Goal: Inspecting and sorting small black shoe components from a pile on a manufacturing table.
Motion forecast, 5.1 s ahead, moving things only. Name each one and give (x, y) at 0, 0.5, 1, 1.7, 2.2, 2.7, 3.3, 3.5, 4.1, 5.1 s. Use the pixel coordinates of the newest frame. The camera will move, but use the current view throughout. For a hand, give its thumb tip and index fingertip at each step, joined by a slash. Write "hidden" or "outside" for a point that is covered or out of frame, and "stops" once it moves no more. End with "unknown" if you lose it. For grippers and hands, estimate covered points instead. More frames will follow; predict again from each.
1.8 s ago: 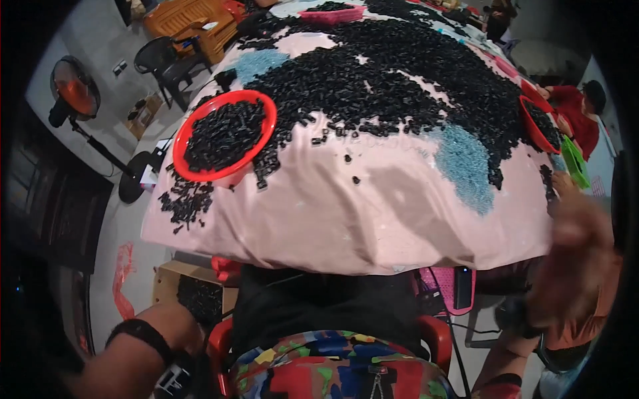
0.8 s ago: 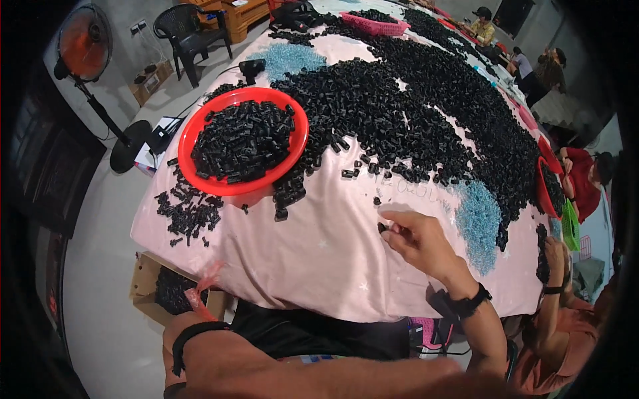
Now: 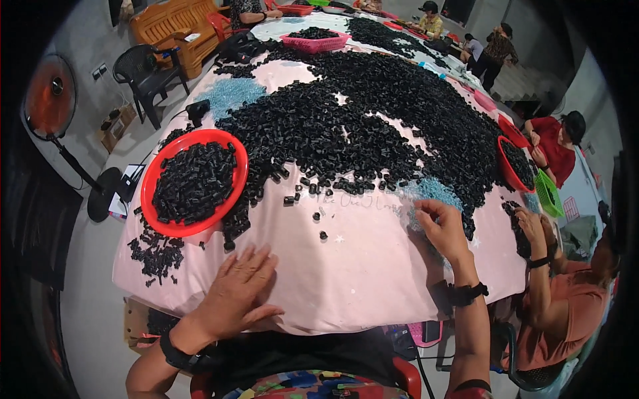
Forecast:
small black plastic socket: hidden hidden hidden hidden hidden hidden hidden hidden (292, 219) (306, 212)
tiny clear blue piece with wire leads: hidden (372, 194) (335, 202) (344, 200) (348, 201) (345, 202) (343, 211) (344, 210) (335, 214) (341, 197)
left hand: (277, 316)/(274, 265) (295, 252)/(299, 233) (333, 205)/(332, 210) (342, 203)/(343, 209) (306, 205)/(305, 204) (280, 228)/(278, 207) (308, 199)/(308, 185) (318, 199)/(317, 186) (286, 227)/(286, 213) (309, 205)/(313, 202)
right hand: (416, 214)/(416, 207) (375, 200)/(375, 197) (340, 203)/(334, 201) (349, 208)/(344, 200) (352, 202)/(351, 204) (353, 202)/(350, 205) (348, 214)/(346, 211) (349, 213)/(347, 211) (346, 226)/(342, 219) (343, 196)/(341, 198)

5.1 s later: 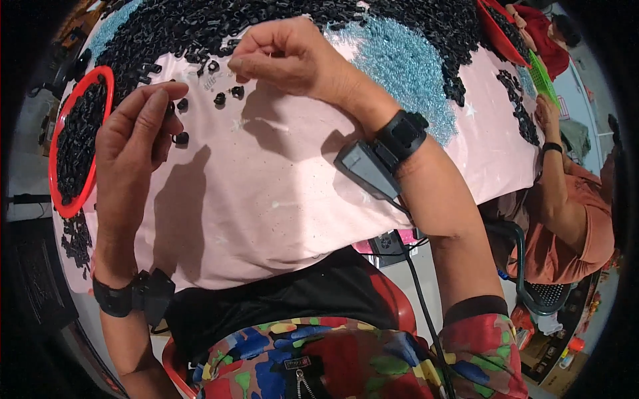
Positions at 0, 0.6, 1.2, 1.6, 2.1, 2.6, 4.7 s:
small black plastic socket: (170, 108) (217, 85) (229, 90) (230, 87) (203, 82) (172, 104) (223, 88)
small black plastic plug: (220, 100) hidden hidden hidden hidden (228, 104) (232, 81)
tiny clear blue piece with wire leads: (232, 66) (245, 64) (241, 86) hidden hidden hidden hidden
left hand: (166, 95)/(181, 89) (206, 85)/(224, 77) (220, 92)/(235, 84) (217, 88)/(234, 83) (188, 88)/(208, 78) (163, 110)/(179, 98) (213, 93)/(234, 81)
right hand: (232, 63)/(236, 68) (249, 69)/(244, 65) (256, 90)/(232, 79) (252, 86)/(225, 72) (252, 70)/(235, 55) (252, 99)/(241, 90) (250, 90)/(236, 80)

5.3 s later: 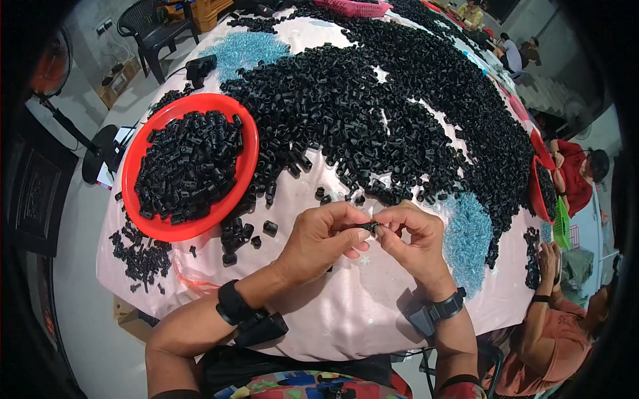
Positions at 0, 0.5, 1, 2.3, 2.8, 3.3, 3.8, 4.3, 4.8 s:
small black plastic socket: (365, 226) (368, 227) (372, 229) (378, 229) (396, 202) (394, 213) hidden hidden hidden
left hand: (364, 233)/(370, 222) (364, 231)/(367, 226) (361, 225)/(366, 221) (365, 219)/(378, 231) (411, 253)/(410, 237) (366, 221)/(363, 213) (225, 156)/(238, 149) (288, 220)/(288, 202) (323, 219)/(328, 206)
right hand: (379, 230)/(376, 220) (378, 233)/(376, 221) (372, 238)/(370, 214) (367, 241)/(373, 217) (391, 219)/(393, 195) (384, 223)/(390, 205) (379, 224)/(382, 219) (369, 228)/(362, 214) (381, 217)/(380, 209)

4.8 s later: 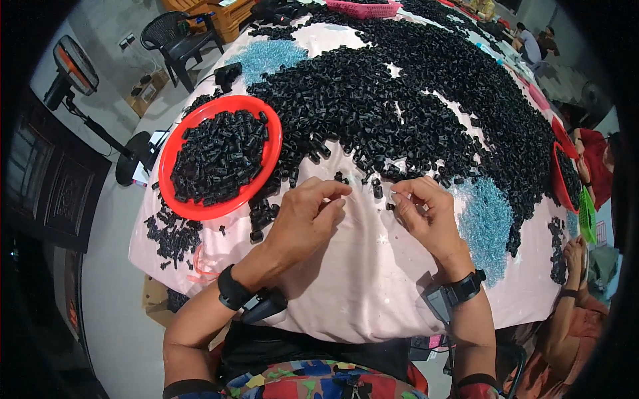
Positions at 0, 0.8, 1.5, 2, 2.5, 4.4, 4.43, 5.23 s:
small black plastic socket: hidden hidden (375, 203) (386, 208) (381, 210) (355, 182) (354, 183) (369, 198)
tiny clear blue piece with wire leads: (392, 193) (406, 182) (389, 204) (394, 207) hidden hidden hidden hidden
left hand: (341, 202)/(347, 191) (378, 201)/(384, 190) (365, 196)/(378, 197) (371, 205)/(385, 202) (367, 207)/(377, 204) (347, 187)/(357, 180) (347, 187)/(357, 180) (366, 202)/(374, 195)
right hand: (397, 200)/(395, 192) (408, 190)/(406, 180) (395, 209)/(394, 201) (398, 214)/(389, 197) (393, 215)/(388, 202) (389, 209)/(388, 196) (386, 207)/(385, 195) (384, 202)/(379, 189)

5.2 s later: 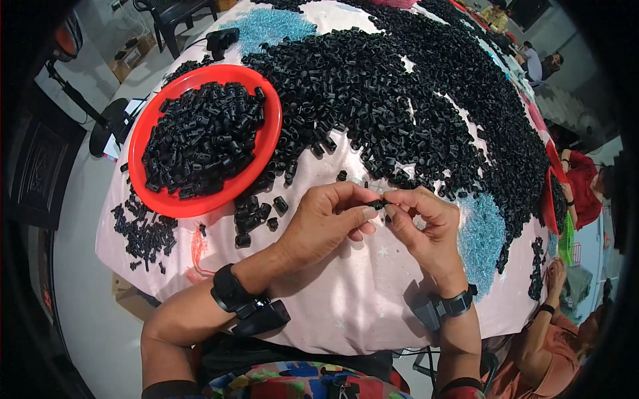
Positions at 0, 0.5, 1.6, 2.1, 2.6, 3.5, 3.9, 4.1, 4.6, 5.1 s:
small black plastic socket: (375, 204) (378, 205) (379, 211) (379, 217) (381, 206) (385, 214) (390, 212) (388, 215) (389, 211) (311, 146)
left hand: (373, 210)/(380, 202) (374, 211)/(381, 202) (373, 217)/(378, 212) (373, 222)/(376, 216) (375, 203)/(377, 200) (379, 214)/(387, 231) (378, 203)/(392, 219) (379, 205)/(394, 222) (378, 205)/(393, 220) (300, 151)/(308, 148)
right hand: (390, 210)/(387, 196) (390, 211)/(388, 197) (391, 217)/(388, 206) (389, 221)/(385, 209) (377, 222)/(381, 193) (375, 225)/(378, 196) (376, 221)/(383, 195) (376, 224)/(382, 194) (381, 222)/(385, 194) (455, 382)/(458, 381)

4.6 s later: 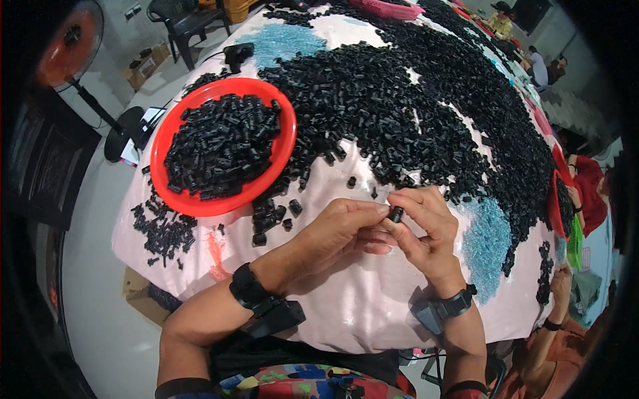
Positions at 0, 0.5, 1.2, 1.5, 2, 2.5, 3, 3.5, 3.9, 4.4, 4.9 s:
small black plastic socket: (395, 213) (323, 153) hidden hidden hidden hidden hidden hidden hidden hidden hidden
small black plastic socket: hidden hidden hidden hidden (405, 209) (405, 209) (405, 209) (405, 209) (397, 212) (387, 217) (383, 222)
tiny clear blue piece with wire leads: hidden hidden hidden hidden (422, 200) (410, 214) (409, 213) (420, 209) (413, 215) (409, 218) (389, 221)
left hand: (385, 208)/(400, 222) (313, 156)/(320, 154) (310, 233)/(318, 211) (373, 238)/(386, 214) (333, 267)/(333, 244) (364, 236)/(371, 220) (378, 222)/(380, 204) (398, 216)/(395, 213) (394, 216)/(407, 202) (381, 216)/(393, 215) (377, 223)/(388, 218)
right hand: (388, 224)/(391, 198) (457, 370)/(460, 368) outside (423, 228)/(424, 234) (426, 207)/(422, 201) (412, 221)/(415, 219) (413, 220)/(415, 216) (421, 213)/(422, 214) (416, 219)/(415, 213) (412, 224)/(411, 216) (394, 225)/(389, 214)

